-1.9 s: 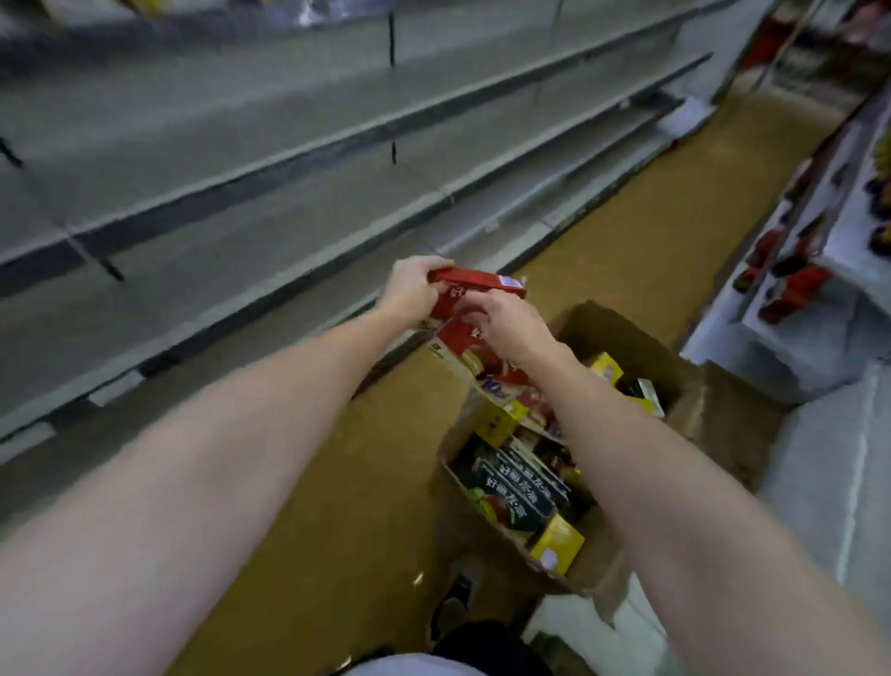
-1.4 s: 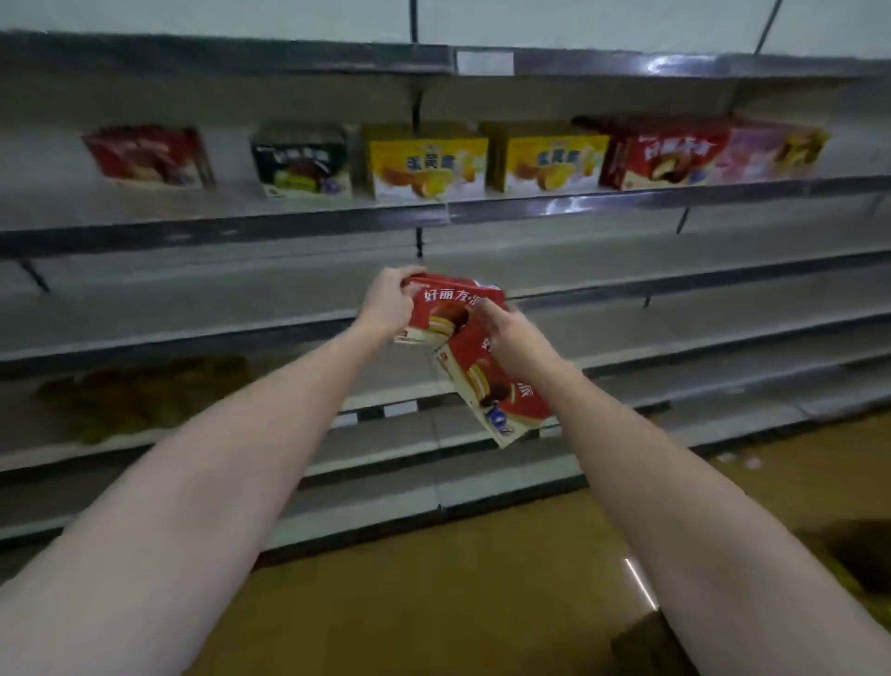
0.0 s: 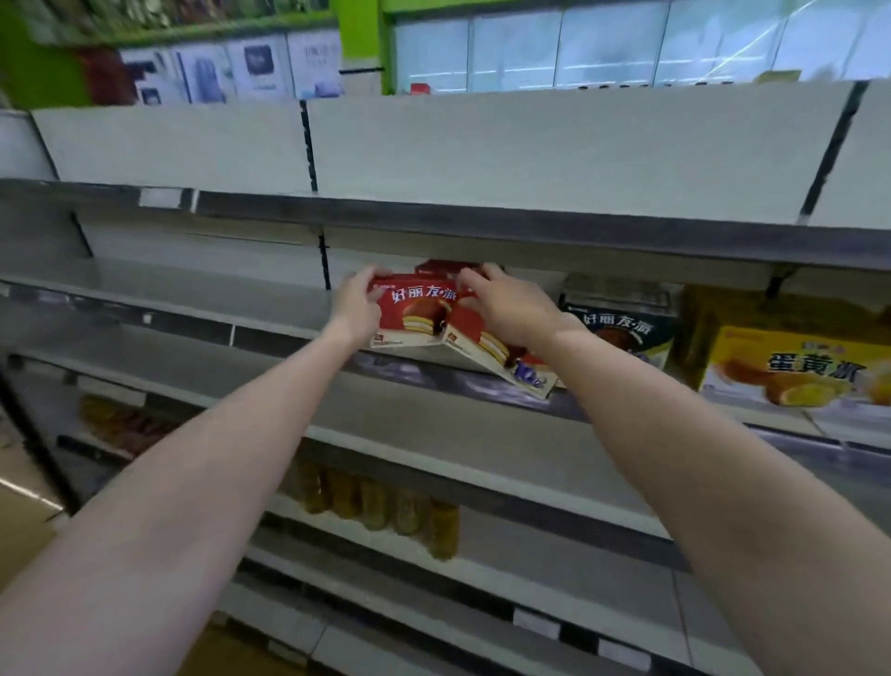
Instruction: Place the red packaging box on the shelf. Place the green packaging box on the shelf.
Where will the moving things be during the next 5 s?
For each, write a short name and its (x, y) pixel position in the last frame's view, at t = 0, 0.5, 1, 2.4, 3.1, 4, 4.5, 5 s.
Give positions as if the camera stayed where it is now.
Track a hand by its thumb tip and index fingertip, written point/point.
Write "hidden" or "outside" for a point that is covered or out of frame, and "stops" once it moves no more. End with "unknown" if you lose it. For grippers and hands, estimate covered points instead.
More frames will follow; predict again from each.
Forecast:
red Orion pie box: (414, 309) (392, 311) (416, 305) (441, 274) (446, 275) (446, 275) hidden hidden
red Orion pie box: (501, 351) (472, 340) (480, 329) (454, 309) (453, 309) (449, 299) stops
left hand: (378, 287)/(390, 277) (364, 303)/(371, 282) (380, 301)/(394, 274) (407, 264)/(412, 270) (419, 293)/(402, 298) (598, 416)/(588, 423) unknown
right hand: (460, 298)/(458, 282) (419, 308)/(416, 288) (444, 319)/(473, 290) (444, 296)/(455, 266) (447, 302)/(466, 266) (659, 467)/(667, 453) unknown

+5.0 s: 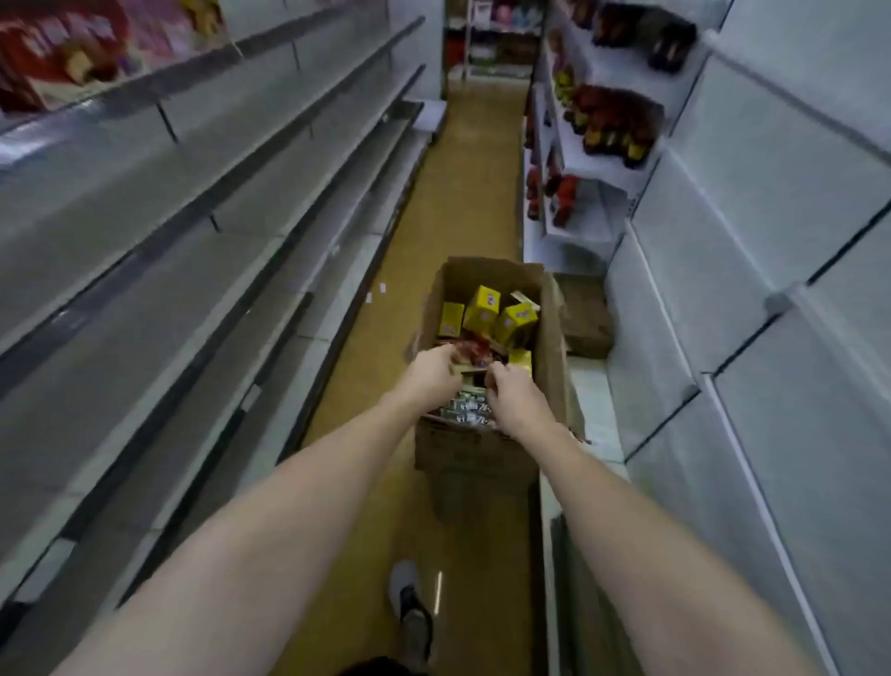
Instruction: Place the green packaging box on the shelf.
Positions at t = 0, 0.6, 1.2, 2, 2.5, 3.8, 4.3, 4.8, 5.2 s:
dark green Orion pie box: (469, 400) (469, 400) (469, 400) (479, 403) (468, 389) (151, 411) outside hidden hidden
dark green Orion pie box: (464, 415) (464, 415) (464, 415) (479, 431) (472, 411) (213, 411) outside outside hidden
left hand: (454, 374)/(460, 366) (465, 370)/(467, 363) (462, 391)/(464, 387) (462, 405)/(461, 393) (456, 403)/(455, 386) (205, 418)/(104, 410) outside unknown
right hand: (491, 385)/(492, 375) (496, 387)/(497, 383) (491, 399)/(492, 391) (487, 423)/(488, 401) (486, 409)/(479, 385) (220, 382)/(177, 358) (1, 604)/outside outside unknown

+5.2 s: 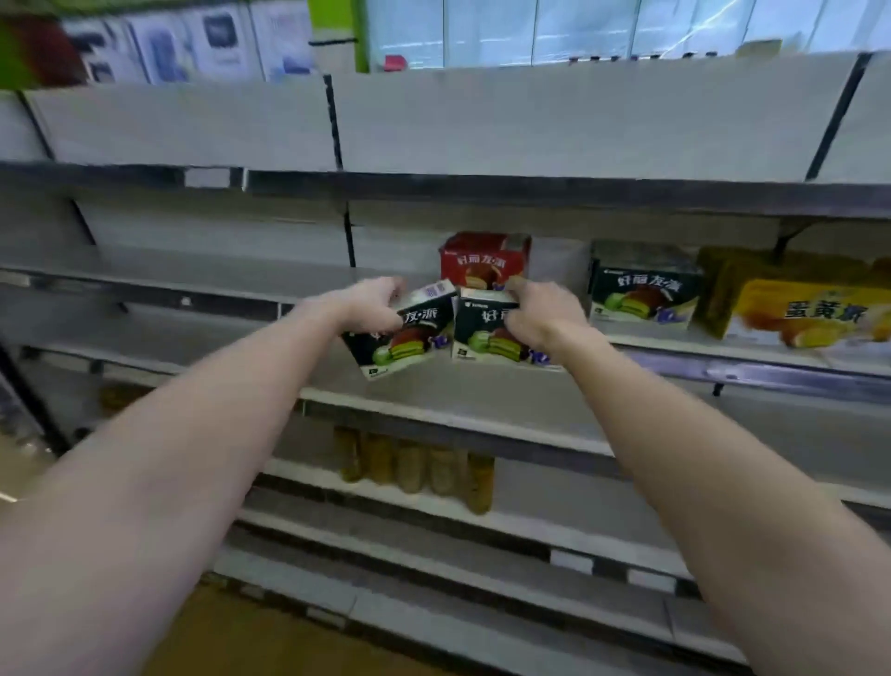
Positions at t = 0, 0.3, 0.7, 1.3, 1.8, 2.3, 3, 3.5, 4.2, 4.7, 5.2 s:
dark green Orion pie box: (401, 332) (368, 274) (331, 264) (321, 252) (328, 246) (364, 225) (353, 221) (353, 221) hidden hidden hidden
dark green Orion pie box: (504, 332) (460, 293) (402, 277) (371, 261) (379, 257) (382, 256) (375, 253) (363, 249) hidden hidden hidden
left hand: (395, 323)/(403, 297) (365, 261)/(370, 246) (343, 258)/(352, 248) (347, 242)/(361, 232) (372, 224)/(378, 222) (377, 255)/(387, 227) (364, 242)/(375, 221) (424, 259)/(427, 261) (749, 564)/(741, 571) outside unknown
right hand: (514, 313)/(504, 294) (464, 272)/(458, 256) (408, 262)/(410, 245) (367, 262)/(377, 234) (378, 254)/(402, 228) (396, 266)/(402, 232) (406, 256)/(407, 225) (440, 256)/(449, 250) (788, 638)/(803, 634) outside unknown

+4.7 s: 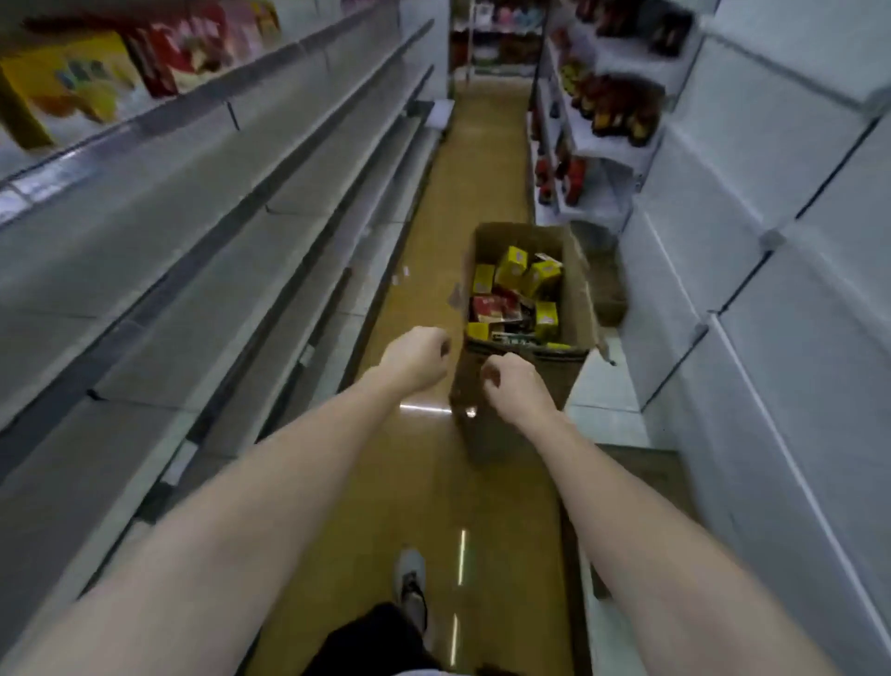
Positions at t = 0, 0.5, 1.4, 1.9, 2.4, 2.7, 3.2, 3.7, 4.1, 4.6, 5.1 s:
dark green Orion pie box: hidden (516, 347) (516, 347) (522, 341) (520, 340) (521, 335) (521, 344) (521, 296) (492, 247) (389, 283) (85, 539)
dark green Orion pie box: hidden hidden (514, 332) (514, 332) (515, 329) (515, 333) (506, 341) (500, 296) (491, 254) (348, 275) (48, 392)
left hand: (448, 355)/(448, 360) (494, 305)/(500, 303) (506, 323)/(507, 320) (509, 335)/(506, 329) (508, 338)/(507, 335) (505, 338)/(509, 330) (513, 348)/(512, 342) (509, 302)/(512, 303) (474, 257)/(473, 257) (316, 321)/(322, 317) outside
right hand: (488, 378)/(483, 375) (519, 329)/(517, 322) (533, 331)/(530, 326) (529, 341)/(526, 332) (530, 336)/(524, 334) (530, 333)/(522, 330) (525, 336)/(519, 334) (513, 295)/(511, 291) (485, 237)/(482, 236) (334, 252)/(328, 252) outside

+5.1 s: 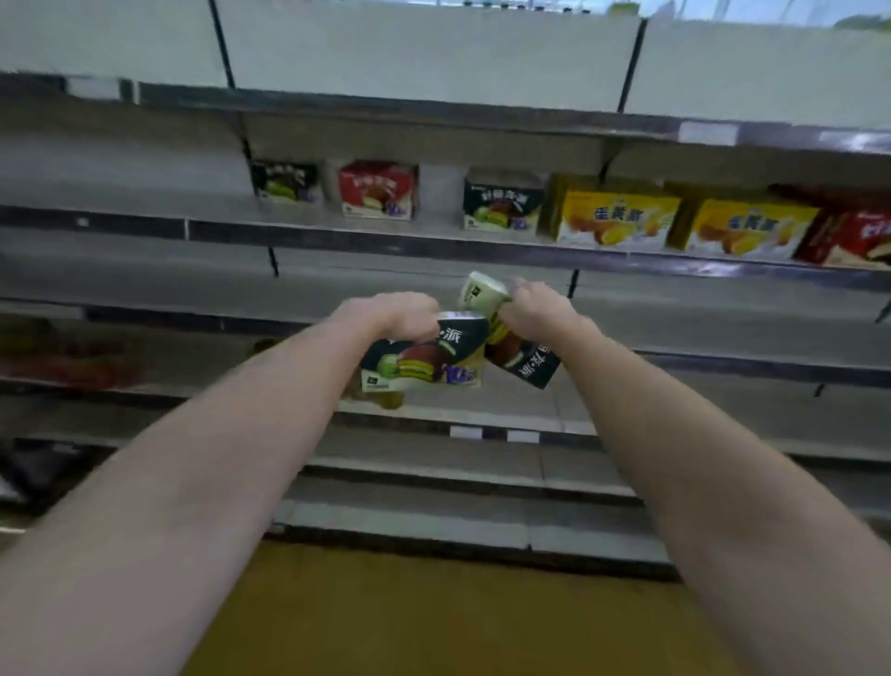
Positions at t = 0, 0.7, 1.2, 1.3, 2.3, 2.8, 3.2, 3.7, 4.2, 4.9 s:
dark green Orion pie box: (425, 353) (261, 175) (194, 149) (183, 145) (179, 130) (125, 121) (57, 102) stops
dark green Orion pie box: (512, 334) (354, 203) (320, 184) (315, 179) (324, 173) (298, 174) (257, 175) (248, 182) (241, 198) (243, 188)
left hand: (426, 335)/(428, 337) (275, 193)/(298, 181) (243, 182)/(270, 162) (249, 182)/(267, 166) (284, 179)/(294, 158) (262, 166)/(274, 157) (243, 174)/(251, 158) (223, 176)/(239, 171) (226, 182)/(238, 168) (228, 179)/(248, 154)
right hand: (501, 303)/(512, 297) (342, 176)/(355, 174) (310, 164)/(319, 167) (307, 157)/(317, 163) (318, 146)/(327, 152) (301, 140)/(315, 151) (265, 177)/(263, 168) (260, 170)/(268, 174) (245, 193)/(270, 190) (247, 186)/(271, 181)

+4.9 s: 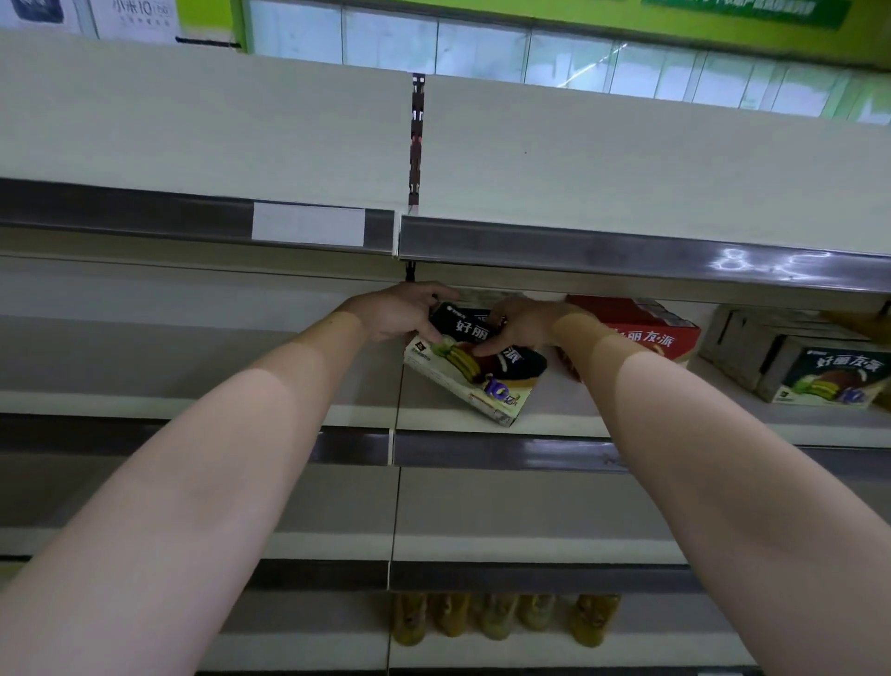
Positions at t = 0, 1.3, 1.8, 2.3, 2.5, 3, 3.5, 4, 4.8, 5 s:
dark green Orion pie box: (475, 362) (502, 346) (499, 344) hidden hidden hidden hidden hidden hidden hidden
left hand: (439, 344)/(460, 301) (479, 333)/(487, 335) (744, 448)/(736, 446) outside outside outside outside outside outside outside
right hand: (473, 356)/(487, 339) (525, 340)/(536, 298) (796, 455)/(803, 458) outside outside unknown

